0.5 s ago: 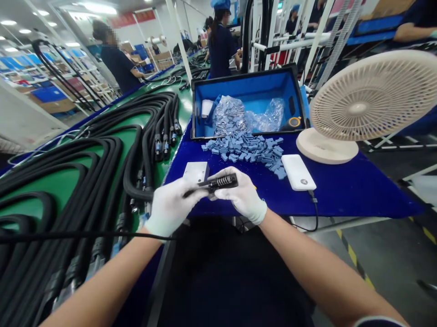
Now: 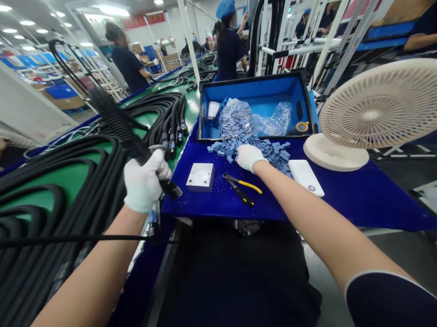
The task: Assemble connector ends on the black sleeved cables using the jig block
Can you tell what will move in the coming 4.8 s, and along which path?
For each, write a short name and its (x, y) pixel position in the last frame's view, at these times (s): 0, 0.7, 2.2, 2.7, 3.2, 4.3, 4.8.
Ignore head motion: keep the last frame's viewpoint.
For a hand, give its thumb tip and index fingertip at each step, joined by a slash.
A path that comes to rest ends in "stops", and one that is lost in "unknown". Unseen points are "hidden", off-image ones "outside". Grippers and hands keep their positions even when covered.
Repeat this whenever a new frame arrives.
black sleeved cable with connector: (204, 178) (183, 168) (154, 215) hidden hidden hidden hidden
black sleeved cable with connector: hidden hidden (55, 314) (99, 241) (171, 207) (183, 193) (190, 190)
yellow and black handled pliers: (242, 188) (242, 188) (242, 188) (242, 188) hidden (200, 188) (205, 189)
right hand: (239, 159)/(240, 156) (208, 167)/(205, 163) (193, 178)/(193, 178) (119, 267)/(112, 226) (211, 212)/(218, 205) (212, 204)/(198, 203) (211, 201)/(203, 195)

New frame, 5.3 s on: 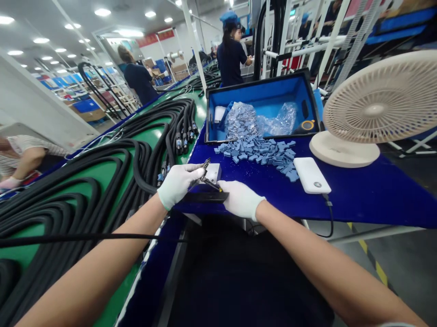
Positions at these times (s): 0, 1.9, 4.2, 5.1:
black sleeved cable with connector: (199, 184) (179, 167) (98, 286) hidden
yellow and black handled pliers: (215, 186) (240, 187) hidden (237, 183)
left hand: (205, 169)/(206, 168) (184, 141)/(181, 140) unknown
right hand: (226, 196)/(221, 192) (233, 163)/(231, 161) (187, 188)/(185, 185) (239, 195)/(245, 190)

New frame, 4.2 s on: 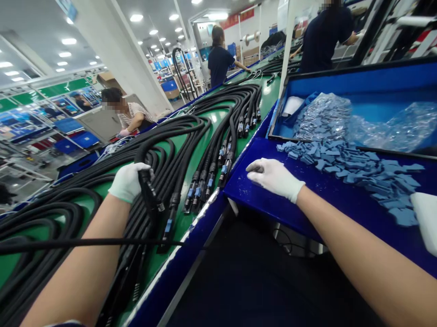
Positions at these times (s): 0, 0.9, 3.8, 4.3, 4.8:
black sleeved cable with connector: hidden (269, 182) (328, 201) (310, 189) (268, 151)
yellow and black handled pliers: hidden (302, 190) (323, 194) stops
right hand: (249, 176)/(245, 172) (305, 205)/(314, 202) (294, 214)/(291, 175) (289, 206)/(287, 183) (316, 167)/(318, 161)

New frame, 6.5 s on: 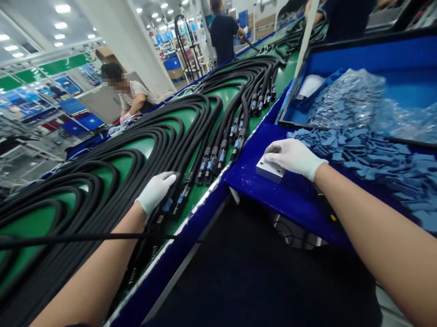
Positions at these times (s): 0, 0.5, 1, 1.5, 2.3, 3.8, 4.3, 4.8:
black sleeved cable with connector: (167, 203) (160, 223) (160, 223) hidden hidden hidden hidden hidden
black sleeved cable with connector: hidden (130, 240) (170, 184) (254, 201) (272, 174) (301, 181) (298, 194) (289, 182)
yellow and black handled pliers: (329, 209) (329, 209) (329, 209) (329, 209) (307, 184) (347, 201) stops
left hand: (176, 176)/(177, 173) (155, 185)/(152, 184) (144, 133)/(140, 127) (237, 195)/(246, 192) (277, 169)/(274, 161) (302, 183)/(311, 174) (293, 197)/(312, 191) unknown
right hand: (267, 157)/(267, 157) (269, 158)/(267, 157) (206, 212)/(202, 180) (278, 226)/(261, 208) (297, 206)/(281, 194) (306, 200)/(306, 180) (301, 214)/(296, 170) (298, 197)/(296, 177)

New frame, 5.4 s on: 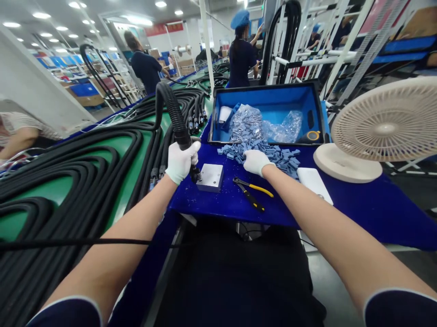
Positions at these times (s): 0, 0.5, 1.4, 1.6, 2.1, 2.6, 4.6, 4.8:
yellow and black handled pliers: (251, 192) (251, 192) (251, 192) (251, 192) (251, 192) (251, 192) (251, 192) (243, 185)
small blue plastic clip: hidden (243, 165) (211, 164) (208, 165) (202, 163) hidden hidden hidden
left hand: (200, 143)/(198, 141) (204, 148)/(201, 147) (203, 149)/(201, 146) (202, 149)/(202, 146) (204, 150)/(204, 146) (203, 150)/(204, 146) (196, 200)/(200, 195) (199, 188)/(201, 183)
right hand: (246, 164)/(245, 160) (245, 171)/(241, 166) (212, 171)/(207, 164) (208, 169)/(213, 173) (201, 170)/(207, 169) (199, 172)/(206, 173) (228, 202)/(237, 202) (249, 197)/(251, 191)

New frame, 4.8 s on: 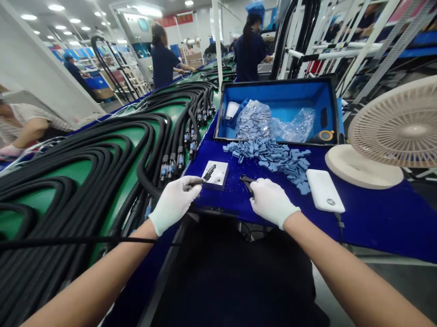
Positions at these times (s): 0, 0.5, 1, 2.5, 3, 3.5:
black sleeved cable with connector: (197, 189) (203, 186) (208, 187) (213, 172) (228, 181) (236, 192)
yellow and black handled pliers: (249, 185) (235, 189) (226, 188) (241, 179) (272, 187) (272, 187)
left hand: (203, 186)/(204, 182) (205, 178)/(207, 172) (211, 181)/(214, 175) (222, 161)/(221, 161) (230, 182)/(236, 173) (233, 198)/(243, 182)
right hand: (254, 199)/(256, 193) (242, 200)/(237, 198) (234, 201)/(221, 196) (246, 192)/(242, 185) (234, 195)/(234, 185) (241, 209)/(233, 175)

